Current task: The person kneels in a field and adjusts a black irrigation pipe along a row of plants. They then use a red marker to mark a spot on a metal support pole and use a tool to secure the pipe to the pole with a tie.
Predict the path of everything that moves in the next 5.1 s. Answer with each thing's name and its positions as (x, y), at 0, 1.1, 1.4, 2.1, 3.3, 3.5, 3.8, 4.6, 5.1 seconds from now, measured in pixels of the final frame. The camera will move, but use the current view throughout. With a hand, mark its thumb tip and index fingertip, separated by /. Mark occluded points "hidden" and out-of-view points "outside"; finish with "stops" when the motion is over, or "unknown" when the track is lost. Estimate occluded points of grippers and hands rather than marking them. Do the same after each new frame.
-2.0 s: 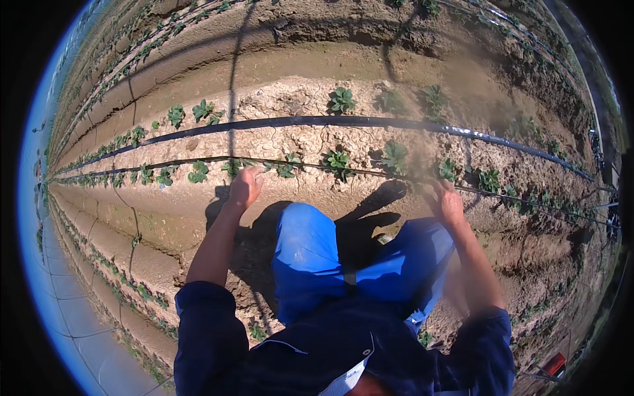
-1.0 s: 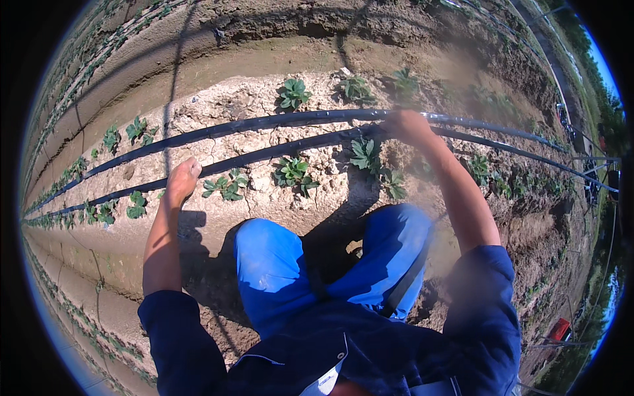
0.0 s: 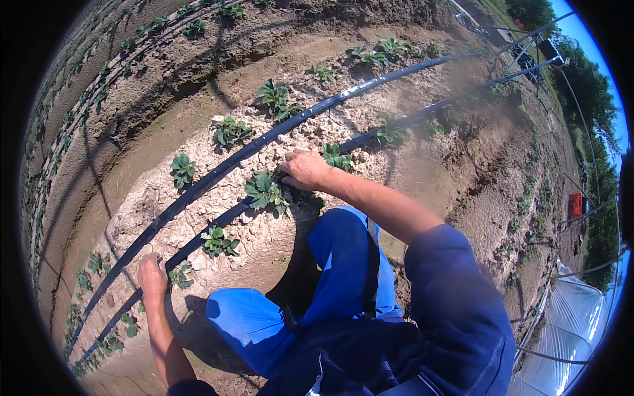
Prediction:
black drip irrigation tape: (230, 215) (343, 152) (340, 144) (351, 144) (429, 110) (430, 114) (449, 120) (460, 93) (460, 91)
left hand: (161, 262)/(158, 258) (280, 185)/(275, 184) (277, 187)/(272, 185) (278, 161)/(277, 157) (420, 115)/(418, 100) (418, 119)/(416, 103) (418, 127)/(418, 109) (416, 134)/(412, 116) (413, 135)/(409, 116)
right hand: (285, 182)/(287, 171) (409, 118)/(408, 114) (396, 100)/(397, 101) (397, 116)/(397, 112) (382, 132)/(376, 132) (429, 111)/(420, 110) (484, 100)/(481, 106) (479, 76)/(478, 76) (478, 74)/(479, 77)

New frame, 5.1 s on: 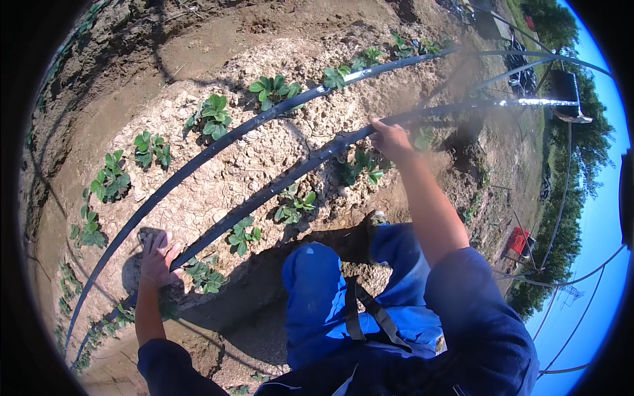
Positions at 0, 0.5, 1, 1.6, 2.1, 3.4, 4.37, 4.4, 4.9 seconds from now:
black drip irrigation tape: (287, 179) (290, 175) (296, 166) (365, 133) (408, 113) (438, 98) (437, 105) stops
left hand: (179, 273)/(175, 246) (168, 267)/(162, 242) (195, 246)/(180, 229) (347, 155)/(349, 138) (350, 154)/(352, 136) (430, 104)/(437, 94) (430, 120)/(432, 107) (431, 120)/(433, 107) (436, 117)/(441, 104)
right hand: (373, 119)/(374, 124) (358, 127)/(359, 136) (348, 135)/(349, 142) (380, 121)/(377, 125) (441, 95)/(436, 101) (448, 87)/(452, 93) (440, 99)/(447, 103) (440, 100)/(446, 103) (442, 99)/(445, 109)

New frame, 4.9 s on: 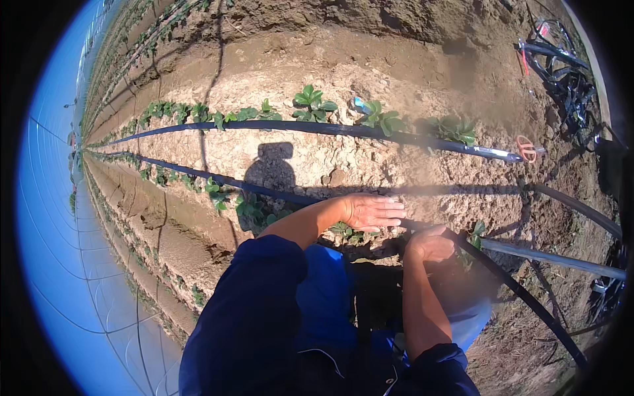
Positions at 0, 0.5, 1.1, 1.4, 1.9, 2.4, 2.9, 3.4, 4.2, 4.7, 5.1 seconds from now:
black drip irrigation tape: (411, 225) (415, 208) (440, 221) (451, 225) (445, 220) (462, 220) (463, 223) (459, 219) (459, 222) (458, 223) (475, 235)
left hand: (378, 233)/(400, 222) (385, 222)/(398, 210) (391, 216)/(398, 208) (395, 218)/(400, 212) (392, 220)/(401, 211) (454, 240)/(452, 218) (456, 247)/(459, 234) (460, 246)/(461, 229) (456, 245)/(457, 225) (448, 255)/(457, 245) (452, 248)/(468, 238)
right hand: (441, 223)/(442, 241) (443, 208)/(451, 223) (492, 249)/(488, 248) (522, 238)/(518, 236) (506, 229)/(500, 231) (501, 231)/(492, 233) (495, 231)/(492, 232) (496, 229)/(488, 231) (497, 230)/(489, 232) (495, 233)/(491, 234) (490, 241)/(490, 237)

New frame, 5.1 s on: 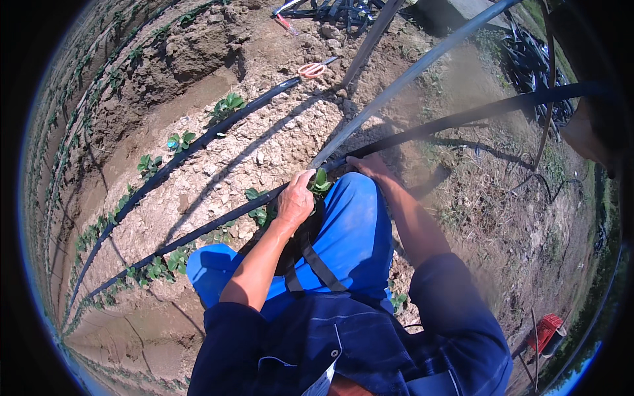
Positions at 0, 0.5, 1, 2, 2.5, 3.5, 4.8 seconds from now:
black drip irrigation tape: (327, 167) (330, 169) (339, 175) (260, 239) stops
clear plastic pack of chopsticks: outside outside outside outside outside outside (258, 170)
left hand: (305, 190)/(311, 172) (288, 186)/(297, 181) (294, 183)/(289, 181) (275, 140)/(275, 136) (260, 61)/(250, 51) (283, 84)/(268, 73) (265, 154)/(274, 152)
right hand: (347, 161)/(348, 160) (348, 158)/(349, 161) (355, 159)/(355, 164) (333, 137)/(334, 127) (296, 51)/(302, 49) outside (286, 215)/(288, 199)

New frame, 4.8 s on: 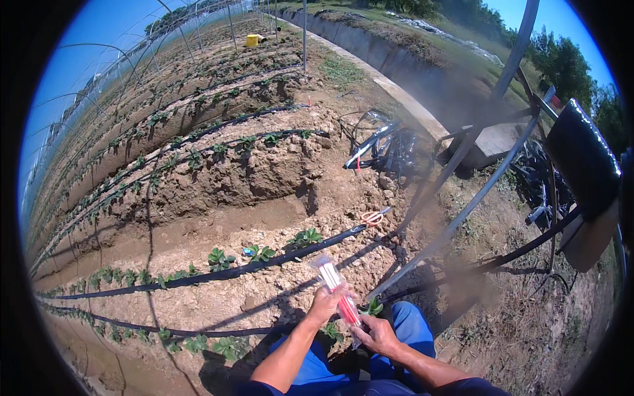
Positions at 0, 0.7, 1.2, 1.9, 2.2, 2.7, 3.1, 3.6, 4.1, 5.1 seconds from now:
clear plastic pack of chopsticks: (339, 294) (308, 333) (306, 339) (293, 344) (295, 343) (294, 344) (296, 340) (294, 350) (293, 330) (469, 327)
pair of wooden chopsticks: hidden hidden hidden hidden hidden hidden hidden (324, 365) (396, 350) (394, 373)
red chopstick sleeve: hidden hidden hidden hidden hidden hidden hidden (314, 349) (394, 332) (384, 359)
left hand: (344, 284)/(347, 283) (293, 331)/(311, 316) (327, 359)/(323, 343) (310, 368)/(307, 352) (312, 370)/(311, 358) (316, 369)/(315, 358) (322, 371)/(325, 361) (319, 368)/(317, 359) (314, 343)/(311, 337) (370, 383)/(369, 381)
right hand: (352, 329)/(354, 318) (364, 367)/(357, 351) (363, 371)/(362, 359) (369, 367)/(368, 361) (371, 361)/(369, 356) (359, 370)/(357, 368) (353, 374)/(355, 367) (351, 379)/(355, 375) (436, 356)/(434, 354) (427, 357)/(421, 357)

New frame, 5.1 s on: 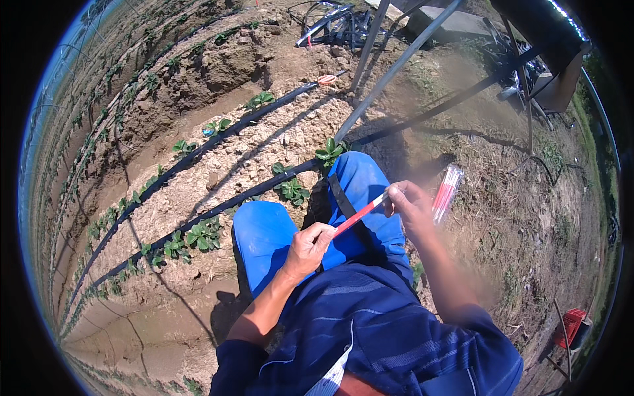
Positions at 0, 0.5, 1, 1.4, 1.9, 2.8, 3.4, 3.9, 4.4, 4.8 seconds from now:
black drip irrigation tape: (292, 172) (292, 172) (292, 172) (292, 172) (292, 172) (292, 172) (303, 175) (305, 178) (304, 181) (319, 176)
pair of wooden chopsticks: (359, 216) (330, 213) (309, 206) (316, 207) (366, 166) (332, 187) (275, 173) (277, 177) (284, 173) (321, 167)
red chopstick sleeve: (355, 219) (345, 203) (335, 211) (328, 217) (319, 224) (344, 139) stops
left hand: (335, 232)/(335, 234) (309, 227)/(307, 228) (303, 232)/(300, 228) (301, 223)/(301, 225) (293, 245)/(292, 251) (332, 197)/(333, 203) (276, 182)/(271, 180) (278, 185)/(271, 184) (285, 181)/(278, 180) (315, 175)/(315, 171)
right hand: (392, 189)/(386, 193) (341, 195)/(341, 204) (307, 226)/(309, 232) (333, 164)/(325, 171) (397, 127)/(384, 132) (337, 167)/(327, 176) (359, 145)/(362, 143) (365, 148)/(367, 146) (376, 145)/(379, 144) (389, 148)/(390, 144)

